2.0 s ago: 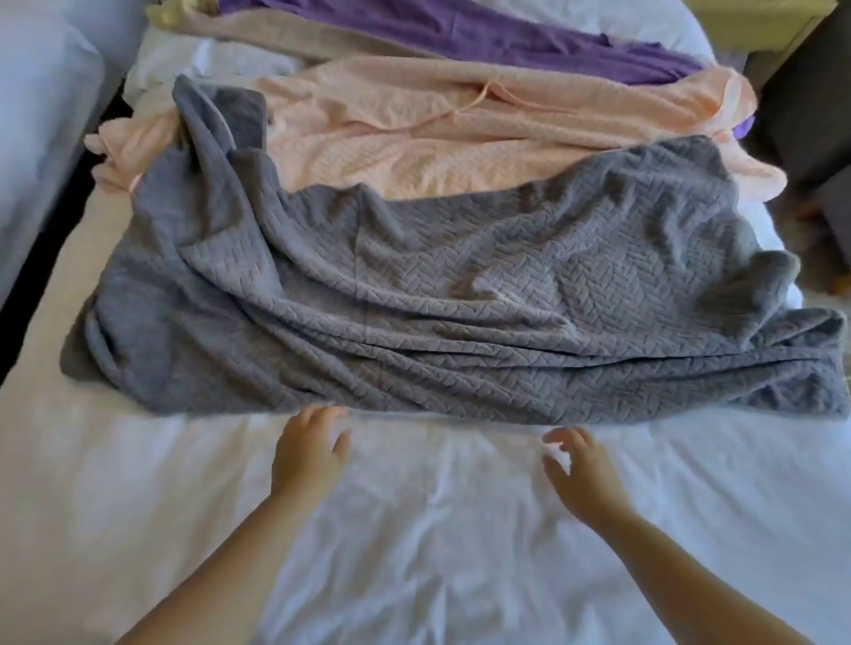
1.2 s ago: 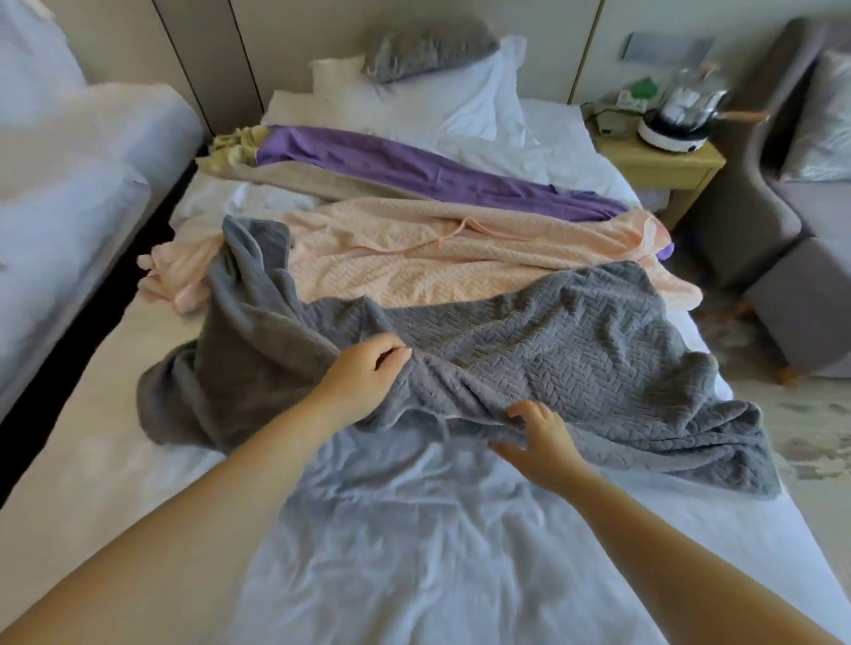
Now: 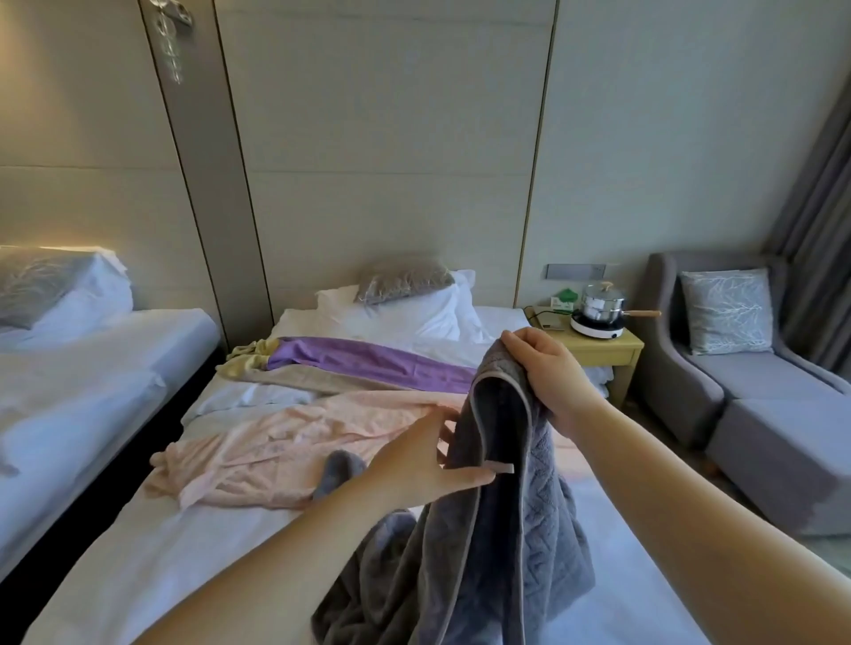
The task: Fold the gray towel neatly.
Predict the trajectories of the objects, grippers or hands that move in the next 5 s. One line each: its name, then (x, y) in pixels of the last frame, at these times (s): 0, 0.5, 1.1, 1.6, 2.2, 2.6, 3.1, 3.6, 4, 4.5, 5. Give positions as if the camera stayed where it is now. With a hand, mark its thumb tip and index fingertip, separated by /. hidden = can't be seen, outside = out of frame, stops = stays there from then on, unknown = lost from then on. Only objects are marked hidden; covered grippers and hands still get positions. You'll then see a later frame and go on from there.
gray herringbone towel: (479, 525) (493, 509) (454, 463) (455, 446) (466, 460) (459, 472) (467, 422) (472, 471) (470, 479) (464, 476) (451, 390)
left hand: (498, 477)/(472, 424) (501, 443)/(489, 444) (433, 293)/(452, 293) (440, 248)/(466, 240) (451, 260)/(465, 252) (465, 251)/(477, 240) (372, 242)/(379, 245) (480, 349)/(454, 357) (462, 361)/(484, 305) (483, 301)/(468, 306) (360, 194)/(348, 206)
right hand: (501, 331)/(499, 352) (527, 319)/(522, 340) (473, 371)/(497, 331) (499, 336)/(488, 313) (508, 352)/(509, 339) (447, 369)/(464, 364) (506, 282)/(506, 293) (492, 332)/(488, 341) (481, 351)/(481, 359) (482, 406)/(485, 398) (516, 283)/(520, 288)

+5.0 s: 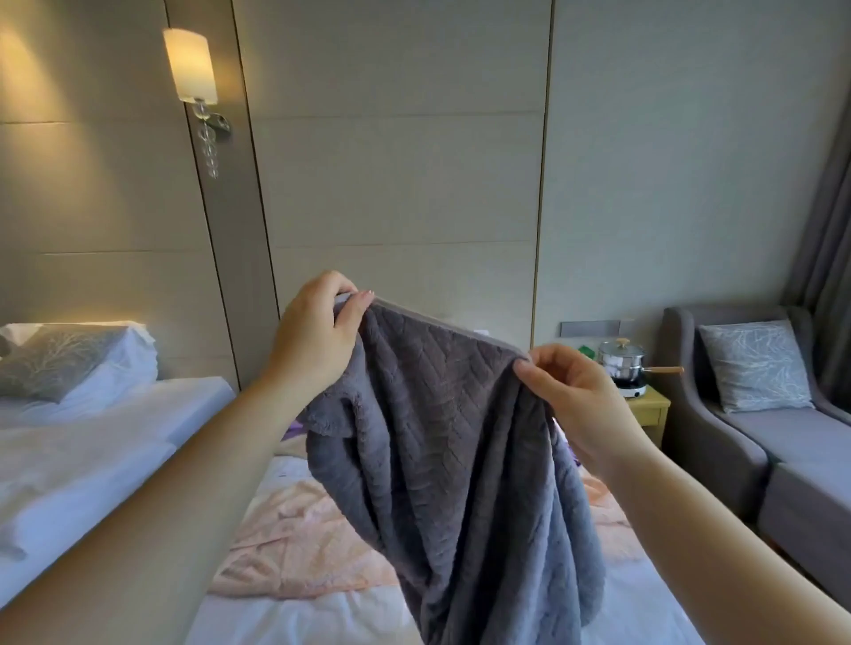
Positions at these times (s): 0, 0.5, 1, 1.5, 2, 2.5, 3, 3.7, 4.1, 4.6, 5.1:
gray herringbone towel: (459, 472) (450, 556) (425, 494) (409, 509) (419, 543) (463, 600) (438, 551) outside outside outside (417, 444)
left hand: (363, 290)/(352, 300) (464, 410)/(458, 418) (385, 314)/(387, 316) (390, 323)/(395, 319) (342, 361)/(343, 354) (473, 459)/(479, 463) (422, 400)/(438, 389) (367, 566)/(347, 536) outside outside (366, 440)/(360, 438)
right hand: (513, 367)/(518, 372) (477, 442)/(483, 441) (497, 436)/(501, 433) (467, 473)/(471, 479) (498, 450)/(531, 461) (492, 495)/(502, 486) (537, 457)/(549, 453) (513, 514)/(521, 520) outside outside (485, 448)/(489, 447)

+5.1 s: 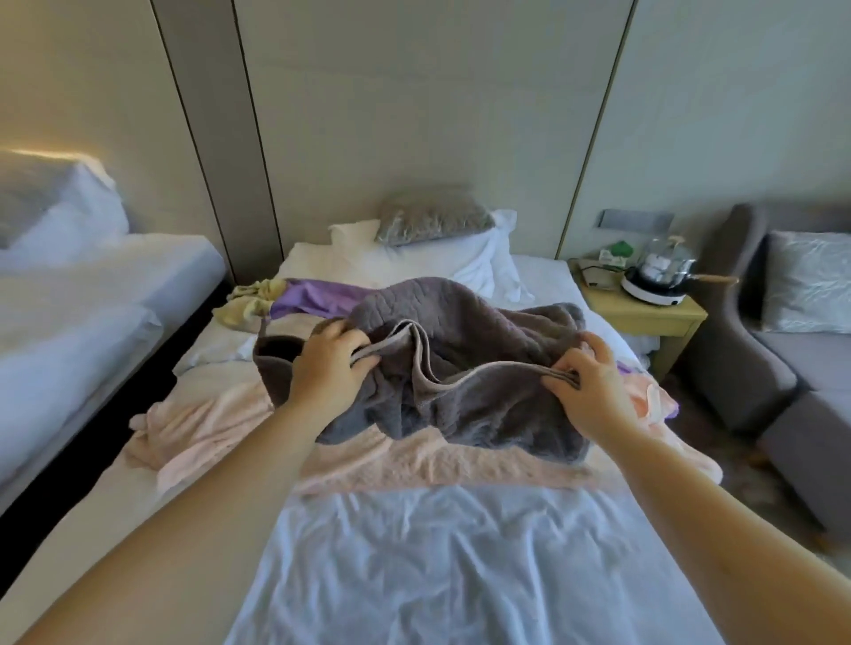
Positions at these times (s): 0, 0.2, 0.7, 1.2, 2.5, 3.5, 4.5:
gray herringbone towel: (445, 366) (446, 378) (454, 539) outside outside outside outside
left hand: (374, 353)/(365, 348) (359, 419)/(352, 416) outside outside outside outside outside
right hand: (543, 381)/(549, 381) (539, 447)/(539, 445) outside outside outside outside outside

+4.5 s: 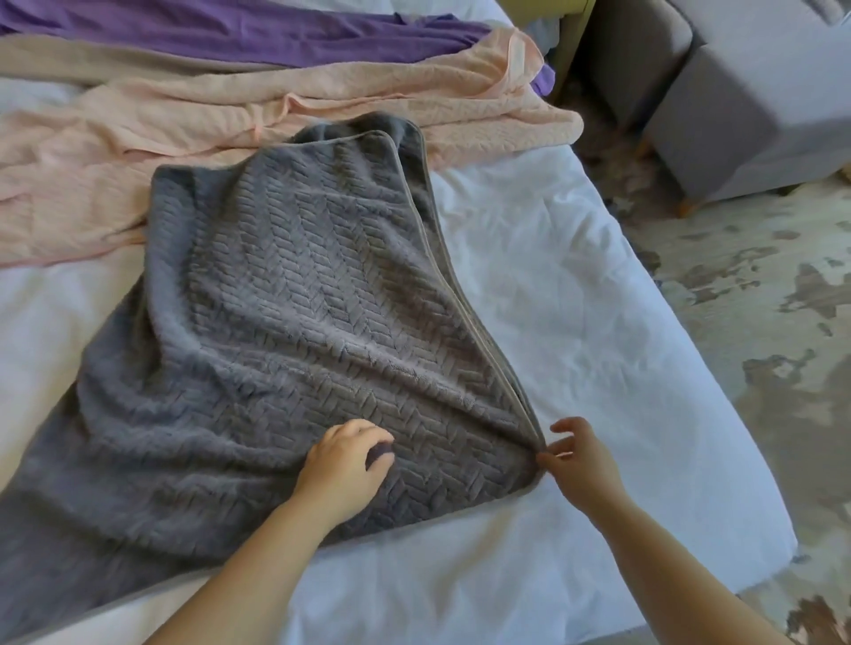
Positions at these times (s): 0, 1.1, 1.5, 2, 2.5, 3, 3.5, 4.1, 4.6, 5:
gray herringbone towel: (286, 359) (317, 282) (323, 239) (329, 237) (323, 227) (296, 266) (272, 252) (277, 268) (248, 256) (274, 251)
left hand: (390, 447)/(392, 433) (299, 217)/(295, 200) (294, 151)/(290, 133) (313, 162)/(301, 155) (274, 121)/(281, 129) (192, 198)/(186, 181) (162, 183)/(123, 185) (187, 179)/(182, 197) (41, 158)/(16, 171) (195, 163)/(197, 143)
right hand: (539, 455)/(550, 433) (436, 236)/(442, 233) (382, 146)/(399, 158) (410, 133)/(417, 142) (397, 130)/(393, 87) (342, 162)/(340, 163) (296, 164)/(297, 167) (299, 182)/(286, 182) (300, 159)/(306, 146) (339, 161)/(344, 142)

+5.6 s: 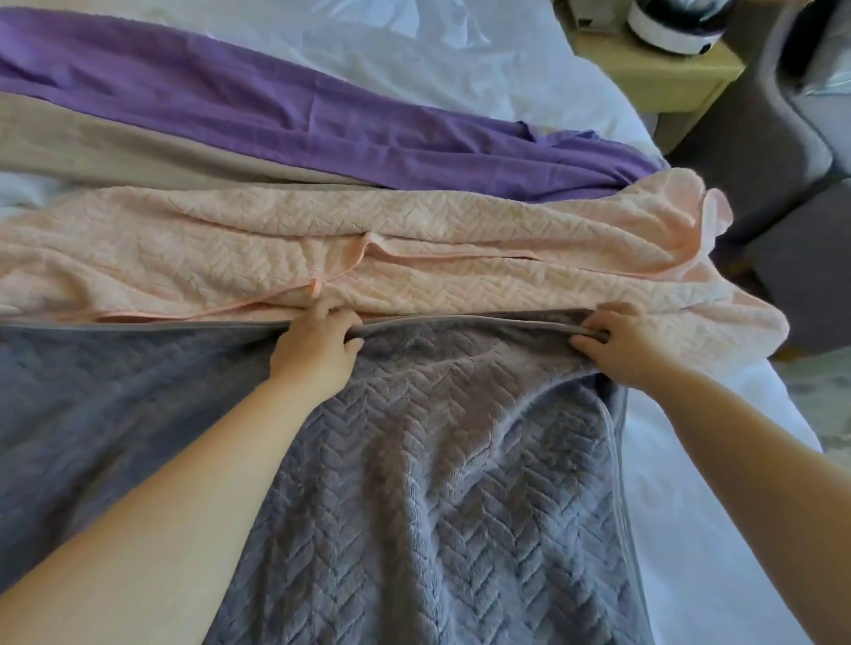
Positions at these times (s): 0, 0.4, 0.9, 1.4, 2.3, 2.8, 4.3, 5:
gray herringbone towel: (372, 505) (387, 467) (346, 466) (349, 524) outside outside outside outside
left hand: (359, 333)/(355, 329) (360, 279)/(350, 271) (472, 417)/(462, 363) (533, 525)/(531, 461) outside outside outside outside
right hand: (569, 337)/(579, 337) (613, 257)/(620, 251) (577, 380)/(606, 377) (600, 461)/(638, 463) outside outside outside outside

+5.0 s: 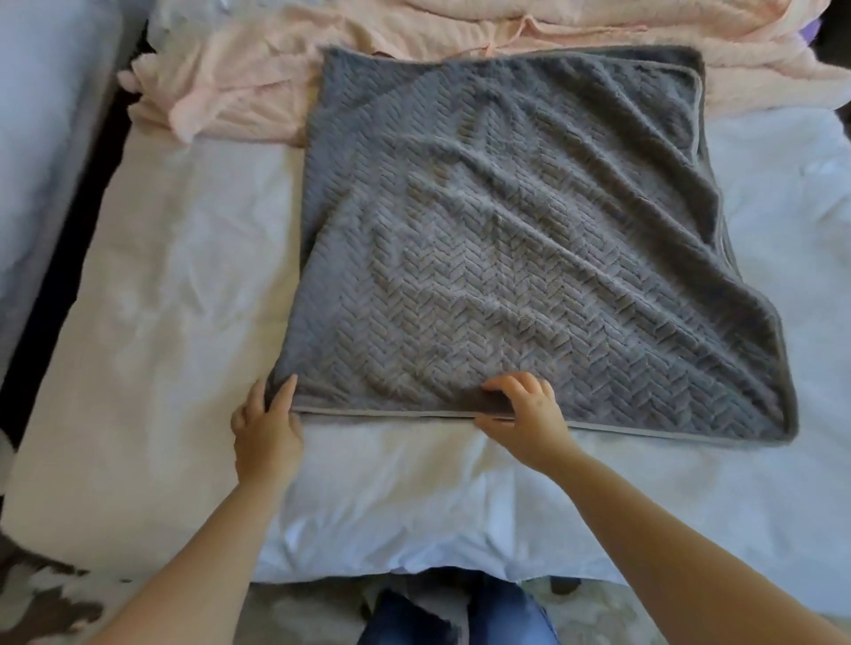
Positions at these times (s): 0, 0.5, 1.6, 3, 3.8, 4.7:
gray herringbone towel: (512, 253) (457, 257) (550, 99) (498, 152) (534, 150) (546, 131)
left hand: (285, 415)/(286, 378) (190, 418)/(210, 406) outside (375, 68)/(357, 40) (582, 84)/(571, 84) (576, 48)/(573, 49)
right hand: (476, 420)/(486, 385) (436, 416)/(429, 391) (624, 188)/(601, 167) (661, 87)/(653, 82) (715, 57)/(707, 59) (700, 33)/(715, 21)

